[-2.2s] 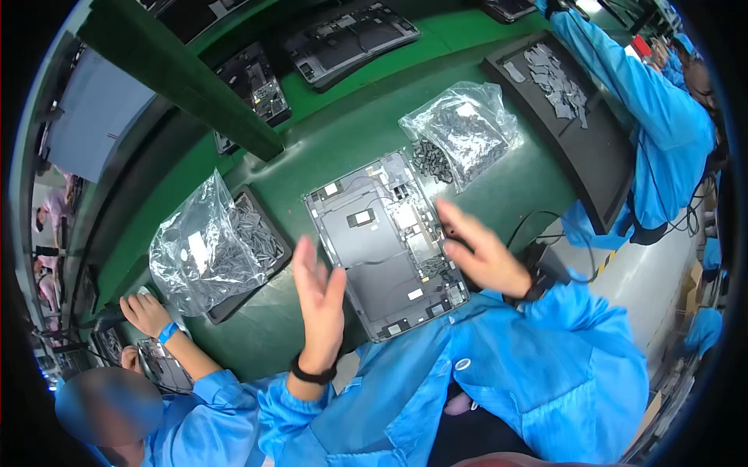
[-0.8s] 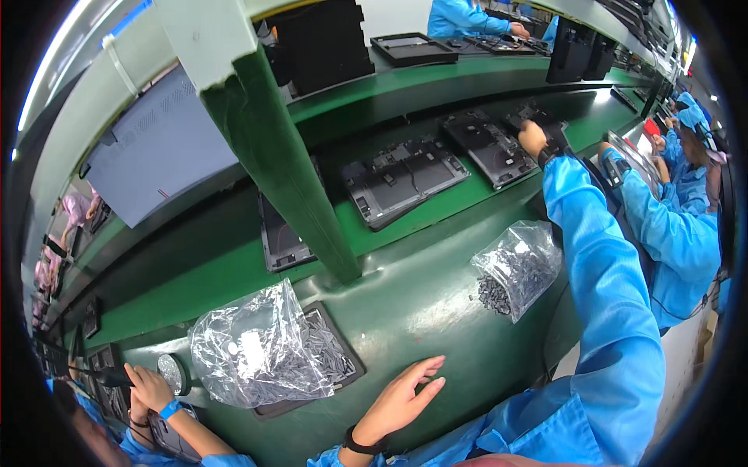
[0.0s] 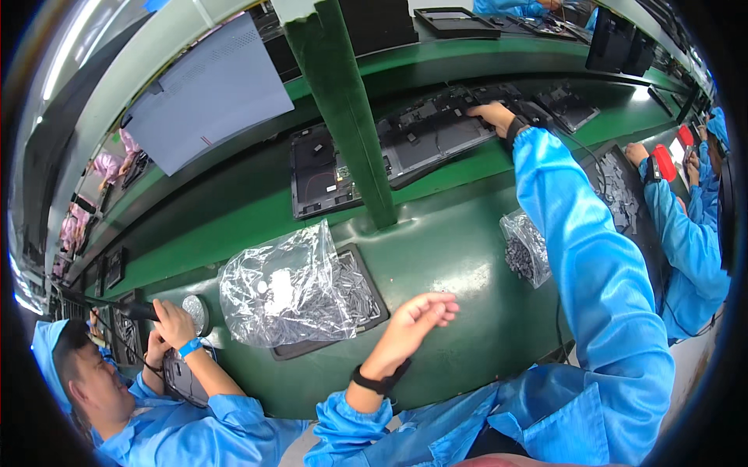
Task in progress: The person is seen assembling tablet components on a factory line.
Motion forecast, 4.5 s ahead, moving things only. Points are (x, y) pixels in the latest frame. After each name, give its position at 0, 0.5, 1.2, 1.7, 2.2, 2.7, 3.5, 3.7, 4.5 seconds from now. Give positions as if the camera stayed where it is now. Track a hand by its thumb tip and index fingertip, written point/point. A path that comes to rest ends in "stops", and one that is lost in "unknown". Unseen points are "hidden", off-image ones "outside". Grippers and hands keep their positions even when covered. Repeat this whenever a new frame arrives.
open tablet chassis: (432, 134) (487, 214) (467, 329) stops
thin grey plastic strip: hidden hidden hidden hidden hidden (378, 295) (451, 304) stops
left hand: (441, 308)/(451, 297) (456, 218)/(460, 213) (438, 339)/(428, 319) (367, 297)/(363, 288) (337, 290)/(333, 284) (368, 292)/(371, 289) (446, 311)/(445, 304) (446, 312)/(445, 304) (444, 314)/(440, 307)
right hand: (466, 109)/(470, 115) (533, 238)/(526, 219) (501, 278)/(494, 257) (504, 277)/(495, 263) (510, 309)/(509, 295) (504, 255)/(509, 253) (499, 255)/(501, 249) stops

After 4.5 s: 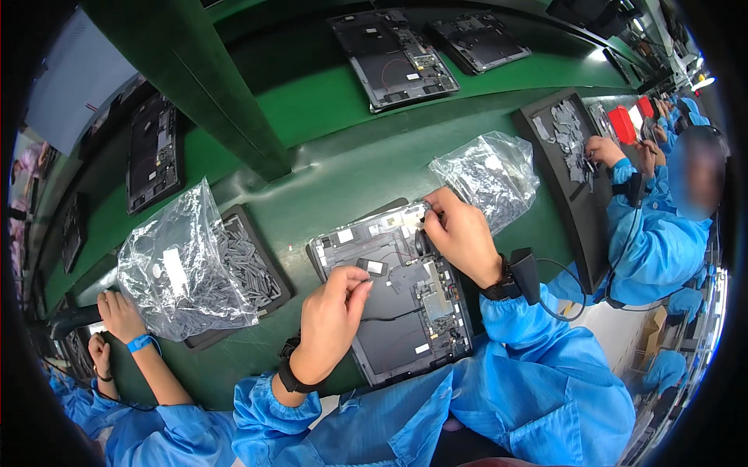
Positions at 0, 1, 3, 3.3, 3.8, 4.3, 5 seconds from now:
thin grey plastic strip: (370, 278) (394, 279) hidden hidden hidden hidden hidden
flat grey cover plate: (406, 278) (406, 278) (406, 278) (406, 278) (406, 278) (413, 278) (411, 220)
left hand: (364, 284)/(359, 276) (382, 286)/(373, 271) (393, 213)/(388, 209) (392, 215)/(387, 214) (388, 220)/(386, 220) (397, 286)/(398, 264) (387, 215)/(387, 205)
right hand: (431, 213)/(431, 203) (411, 268)/(402, 259) (415, 207)/(419, 202) (420, 212)/(419, 206) (416, 212)/(419, 205) (448, 259)/(444, 251) (431, 241)/(424, 228)

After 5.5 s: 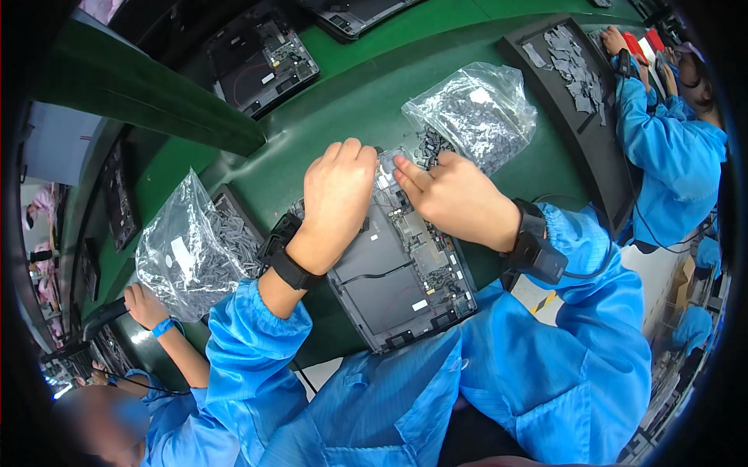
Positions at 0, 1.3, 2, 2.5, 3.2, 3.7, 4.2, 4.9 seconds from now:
open tablet chassis: (389, 252) (417, 42) outside stops
open tablet chassis: (360, 14) (360, 14) (360, 14) outside (390, 188) (379, 252) (376, 242) (376, 242)
flat grey cover plate: hidden hidden hidden hidden hidden hidden (398, 212) (379, 219)
left hand: (372, 165)/(365, 165) (342, 228)/(343, 199) (357, 228)/(367, 209) (344, 227)/(357, 212) (357, 212)/(345, 176) (350, 279)/(334, 251) (246, 251)/(239, 243) (227, 247)/(224, 236)
right hand: (419, 196)/(408, 181) (495, 42)/(475, 21) outside outside (539, 183)/(546, 143) (398, 176)/(384, 156) (433, 211)/(426, 199) (418, 125)/(415, 118)

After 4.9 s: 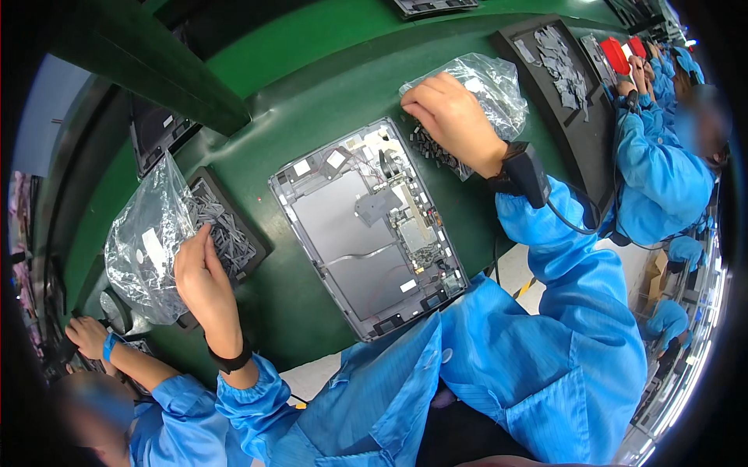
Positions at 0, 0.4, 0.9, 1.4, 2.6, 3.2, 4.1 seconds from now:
left hand: (205, 240)/(202, 228) (222, 253)/(218, 244) (353, 235)/(350, 226) (351, 234)/(349, 223) (354, 163)/(359, 141) (355, 137)/(352, 136) (356, 140)/(350, 138)
right hand: (413, 113)/(411, 106) (396, 119)/(402, 114) (407, 118)/(402, 112) (393, 125)/(389, 115) (402, 144)/(405, 137) (384, 132)/(384, 126) (381, 132)/(383, 127)

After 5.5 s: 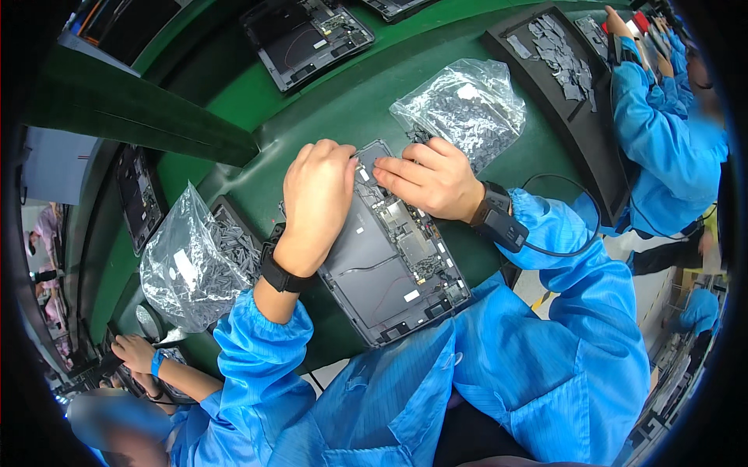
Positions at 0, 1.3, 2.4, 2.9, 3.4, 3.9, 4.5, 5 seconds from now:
open tablet chassis: (381, 245) (381, 245) (388, 161) outside outside stops
open tablet chassis: (400, 7) (400, 7) (400, 7) (400, 7) (400, 7) outside (378, 19) (376, 240)
flat grey cover plate: (372, 160) (372, 163) (365, 59) hidden hidden hidden hidden hidden
left hand: (350, 162)/(350, 154) (304, 266)/(265, 231) (333, 196)/(340, 170) (326, 231)/(331, 208) (328, 233)/(335, 212) (349, 230)/(357, 210) (364, 93)/(375, 94) (342, 268)/(337, 236)
right hand: (397, 182)/(381, 171) (425, 180)/(400, 143) (483, 144)/(461, 129) outside outside outside (463, 38)/(449, 26) (499, 188)/(490, 160)

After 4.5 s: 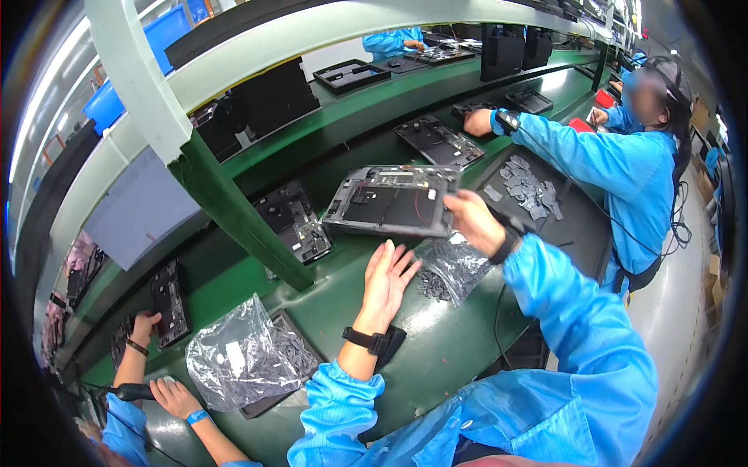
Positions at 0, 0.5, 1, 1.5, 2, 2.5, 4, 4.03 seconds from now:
open tablet chassis: (392, 201) (398, 341) (395, 351) stops
left hand: (386, 243)/(392, 244) (373, 364)/(368, 345) (371, 379)/(357, 357) (303, 345)/(297, 340) (297, 347)/(293, 349) (340, 349)/(332, 330) (383, 348)/(384, 340) (383, 348)/(384, 340)
right hand: (443, 198)/(434, 191) (477, 289)/(468, 272) (413, 298)/(399, 285) (418, 309)/(399, 295) (430, 287)/(428, 281) (419, 282)/(420, 278) (406, 280)/(395, 273) (406, 280)/(395, 273)

